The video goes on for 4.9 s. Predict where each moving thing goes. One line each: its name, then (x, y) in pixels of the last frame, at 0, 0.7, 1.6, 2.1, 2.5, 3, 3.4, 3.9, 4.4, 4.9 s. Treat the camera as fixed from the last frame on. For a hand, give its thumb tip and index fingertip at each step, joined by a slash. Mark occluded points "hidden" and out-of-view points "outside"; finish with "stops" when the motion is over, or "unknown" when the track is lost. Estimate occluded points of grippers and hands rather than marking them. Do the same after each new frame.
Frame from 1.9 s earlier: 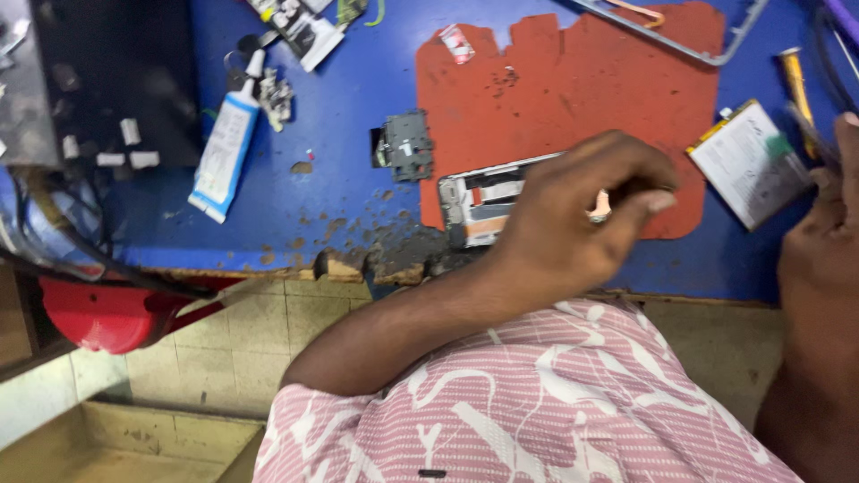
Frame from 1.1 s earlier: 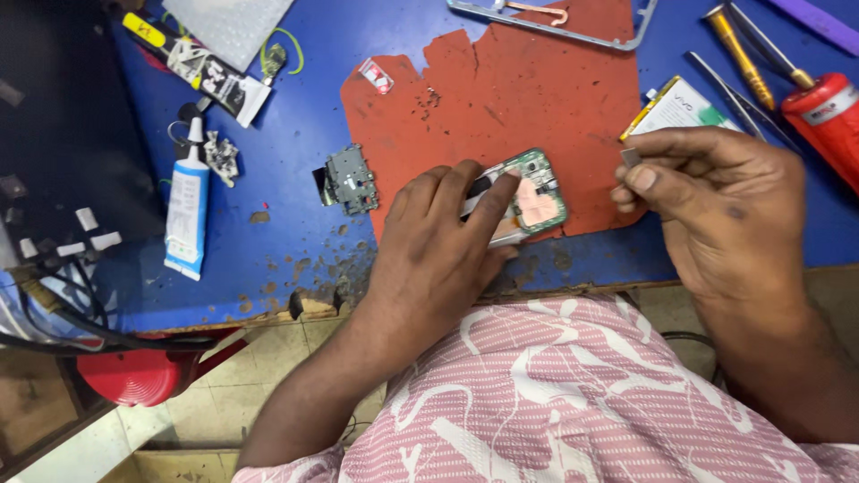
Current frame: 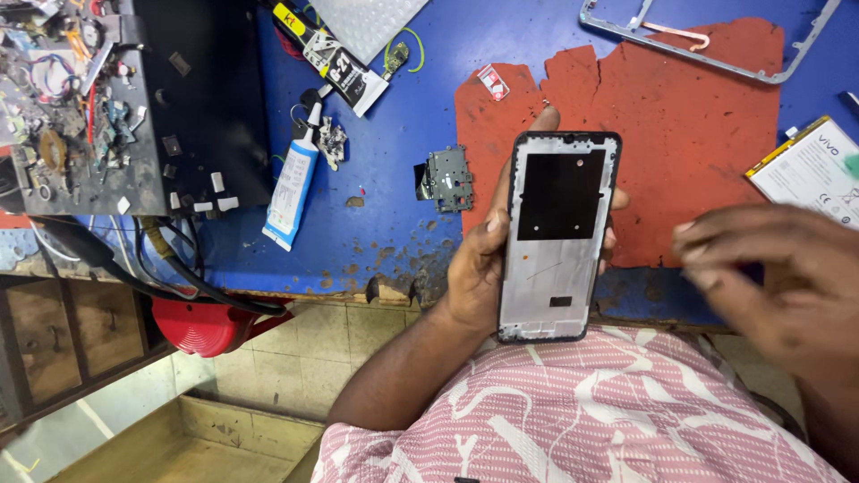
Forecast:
disassembled phone chassis: (556, 236) (597, 231) (563, 142) (583, 123) (596, 128) (594, 134) (595, 130) (595, 130) (596, 133) (595, 138)
small metal razor blade: hidden hidden (616, 145) (610, 126) (609, 132) (608, 149) (609, 151) (613, 151) (614, 152) (613, 158)
left hand: (494, 216)/(541, 132) (489, 270)/(494, 169) (591, 221)/(540, 113) (600, 209)/(560, 105) (602, 214)/(586, 121) (599, 218)/(587, 125) (608, 214)/(585, 125) (608, 218)/(584, 124) (614, 220)/(582, 127) (605, 222)/(585, 128)
right hand: (692, 275)/(698, 266) (679, 330)/(670, 309) (642, 149)/(636, 138) (634, 133)/(634, 119) (622, 144)/(630, 121) (625, 166)/(629, 139) (625, 166)/(628, 142) (626, 163)/(632, 142) (626, 165)/(633, 140) (628, 174)/(634, 150)

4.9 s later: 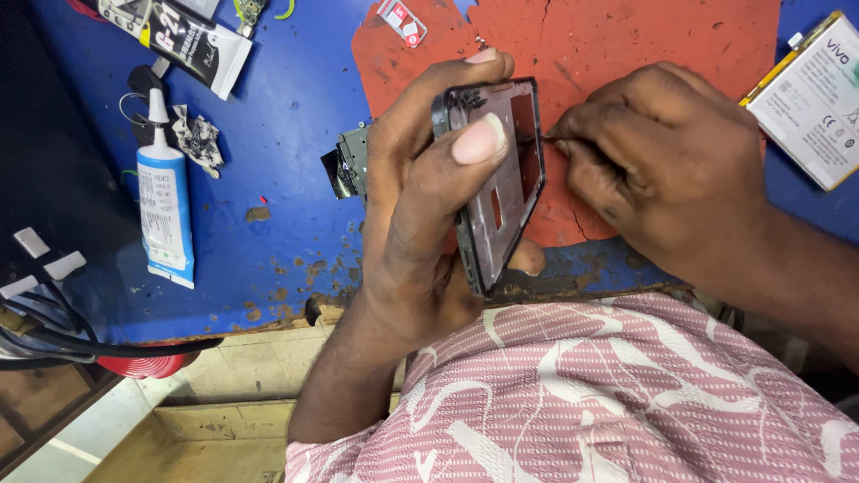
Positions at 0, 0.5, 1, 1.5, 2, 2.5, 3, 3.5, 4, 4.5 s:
disassembled phone chassis: (501, 181) (502, 184) (501, 188) (499, 192) (497, 208) (519, 171) (534, 202) (535, 208) (528, 181) (528, 180)
small metal razor blade: (548, 138) (551, 161) (551, 170) (549, 173) (546, 182) (559, 113) (559, 107) (558, 123) (549, 95) (548, 113)
left hand: (543, 247)/(486, 159) (553, 245)/(486, 164) (548, 241)/(486, 172) (553, 245)/(491, 173) (511, 271)/(481, 172) (551, 303)/(529, 309) (537, 304)/(560, 339) (535, 311)/(552, 333) (537, 287)/(558, 299) (537, 288)/(549, 292)
right hand: (569, 155)/(572, 126) (567, 177)/(569, 146) (566, 188)/(568, 154) (566, 190)/(568, 161) (562, 201)/(562, 167) (575, 124)/(582, 111) (579, 116)/(588, 102) (577, 133)/(580, 114) (571, 103)/(580, 93) (567, 120)/(575, 110)

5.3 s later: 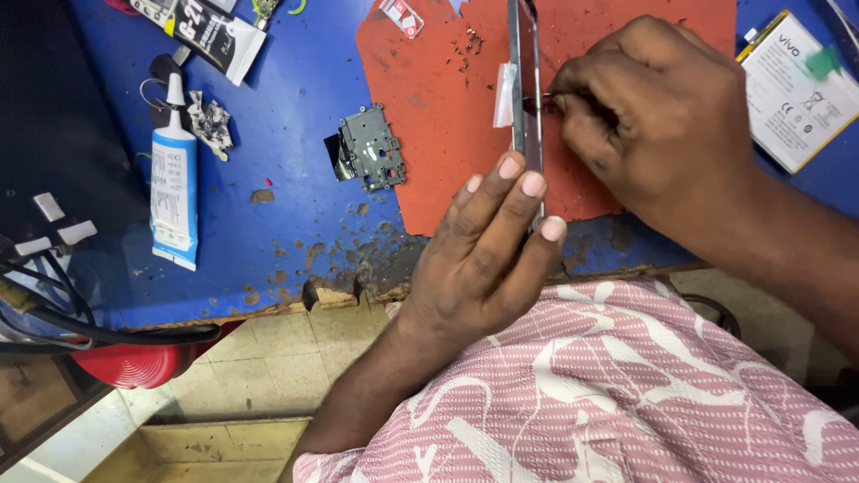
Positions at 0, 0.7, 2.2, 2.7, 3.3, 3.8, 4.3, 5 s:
disassembled phone chassis: (528, 107) (531, 110) (534, 109) (531, 109) (476, 160) (475, 169) (477, 159) (480, 157)
small metal razor blade: (548, 95) (564, 108) (559, 192) (553, 223) (694, 134) (446, 209) (447, 219) (454, 189)
left hand: (540, 232)/(553, 224) (537, 232)/(546, 230) (539, 238)/(547, 229) (537, 232)/(541, 227) (395, 251)/(348, 101) (429, 243)/(453, 108) (442, 239)/(464, 106) (445, 233)/(473, 109)
right hand: (567, 106)/(575, 95) (582, 116)/(584, 98) (567, 207)/(574, 185) (564, 242)/(571, 216) (702, 157)/(702, 134) (468, 207)/(463, 185) (464, 212)/(463, 195) (474, 188)/(477, 169)

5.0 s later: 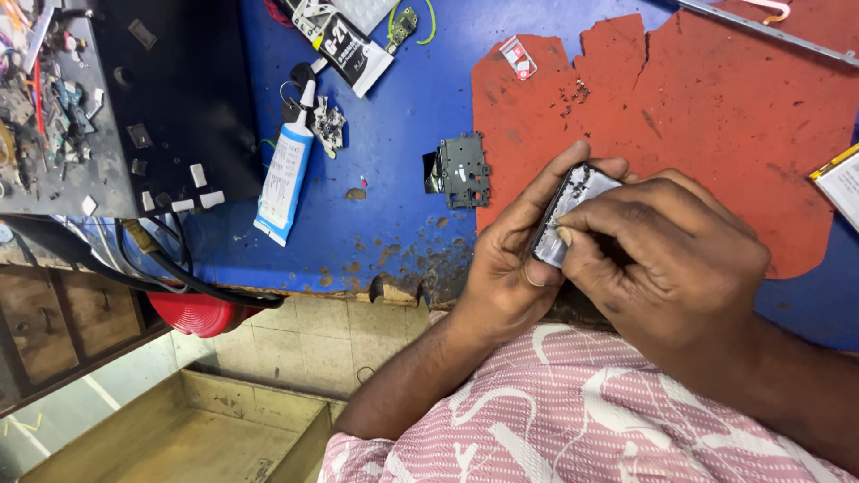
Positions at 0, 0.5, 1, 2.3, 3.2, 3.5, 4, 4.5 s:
disassembled phone chassis: (584, 201) (587, 202) (590, 203) (580, 230) (599, 238) (659, 241) (604, 221) (556, 248)
small metal razor blade: (554, 225) (554, 234) (567, 231) (583, 197) (608, 173) (786, 135) outside hidden
left hand: (546, 265)/(577, 155) (547, 270)/(583, 159) (551, 270)/(587, 158) (560, 279)/(587, 154) (570, 287)/(587, 152) (559, 288)/(558, 126) (497, 281)/(499, 102) (485, 109)/(612, 77)
right hand: (573, 229)/(583, 212) (572, 234)/(586, 215) (582, 226)/(594, 213) (596, 200)/(617, 186) (622, 181)/(646, 178) (795, 152)/(819, 142) outside (801, 219)/(780, 221)

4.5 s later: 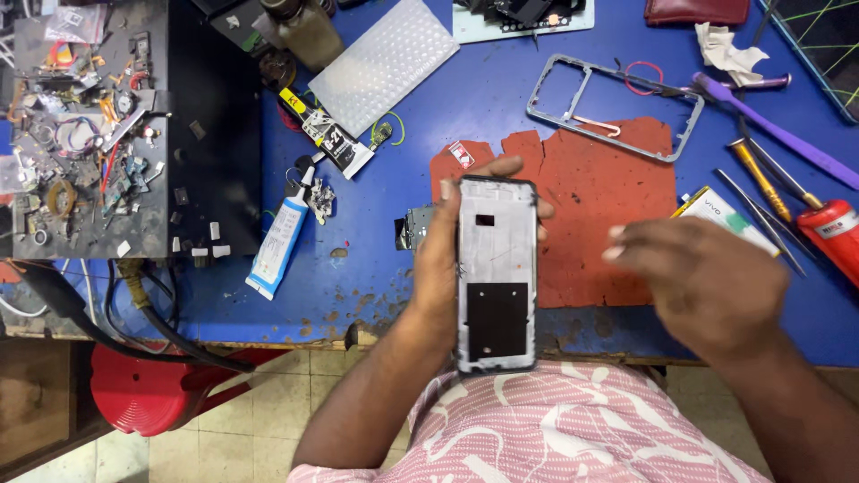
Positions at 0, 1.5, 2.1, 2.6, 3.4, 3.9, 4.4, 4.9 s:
disassembled phone chassis: (497, 274) (544, 245) (543, 211) (560, 249) (549, 251) (558, 268) (569, 275) (570, 276)
small metal razor blade: hidden (589, 218) (585, 217) (583, 239) (588, 227) (587, 231) (585, 240) (588, 228)
left hand: (441, 180)/(519, 165) (571, 304)/(519, 221) (566, 256)/(521, 153) (573, 300)/(553, 222) (568, 310)/(524, 251) (567, 323)/(545, 293) (564, 334)/(568, 342) (563, 338)/(565, 343)
right hand: (639, 241)/(626, 242) (606, 223)/(601, 206) (592, 225)/(596, 210) (594, 248)/(596, 227) (600, 235)/(603, 222) (597, 243)/(597, 223) (597, 250)/(599, 236) (597, 242)/(599, 226)

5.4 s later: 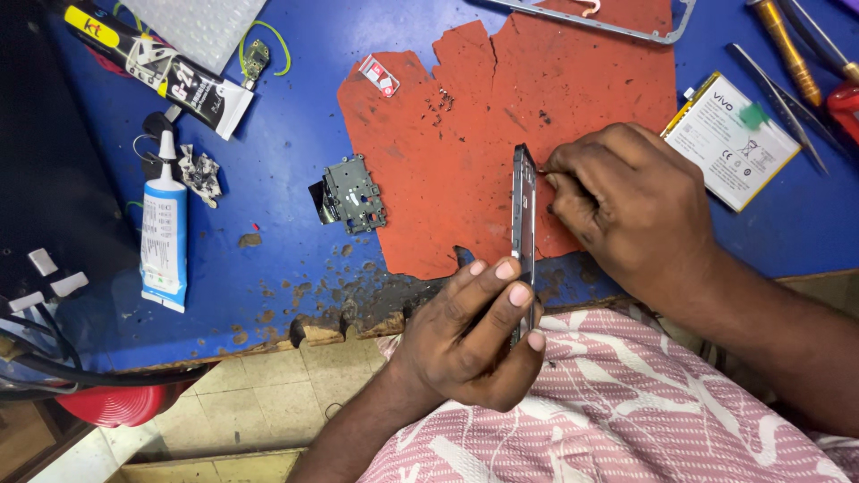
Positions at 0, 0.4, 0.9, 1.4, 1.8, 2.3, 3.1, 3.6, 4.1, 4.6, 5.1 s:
disassembled phone chassis: (525, 241) (524, 242) (516, 243) (462, 224) (474, 169) (474, 151) (480, 224) (493, 255) (510, 226) (518, 243) (516, 244)
small metal razor blade: (542, 172) (541, 175) (542, 174) (540, 139) (520, 134) (523, 133) (528, 192) (528, 218) (530, 169) (534, 179) (533, 186)
left hand: (524, 309)/(536, 331) (525, 313)/(536, 331) (520, 306)/(508, 314) (498, 289)/(399, 182) (499, 234)/(410, 85) (500, 222)/(401, 68) (524, 288)/(431, 165) (525, 332)/(468, 254) (520, 296)/(500, 338) (505, 320)/(516, 350) (510, 323)/(520, 344)
right hand: (553, 187)/(556, 167) (553, 189)/(557, 168) (559, 183)/(560, 164) (555, 153)/(547, 133) (539, 143)/(536, 121) (539, 145)/(539, 119) (540, 208)/(540, 181) (538, 237)/(539, 210) (543, 182)/(543, 163) (550, 188)/(550, 169) (548, 192)/(553, 177)

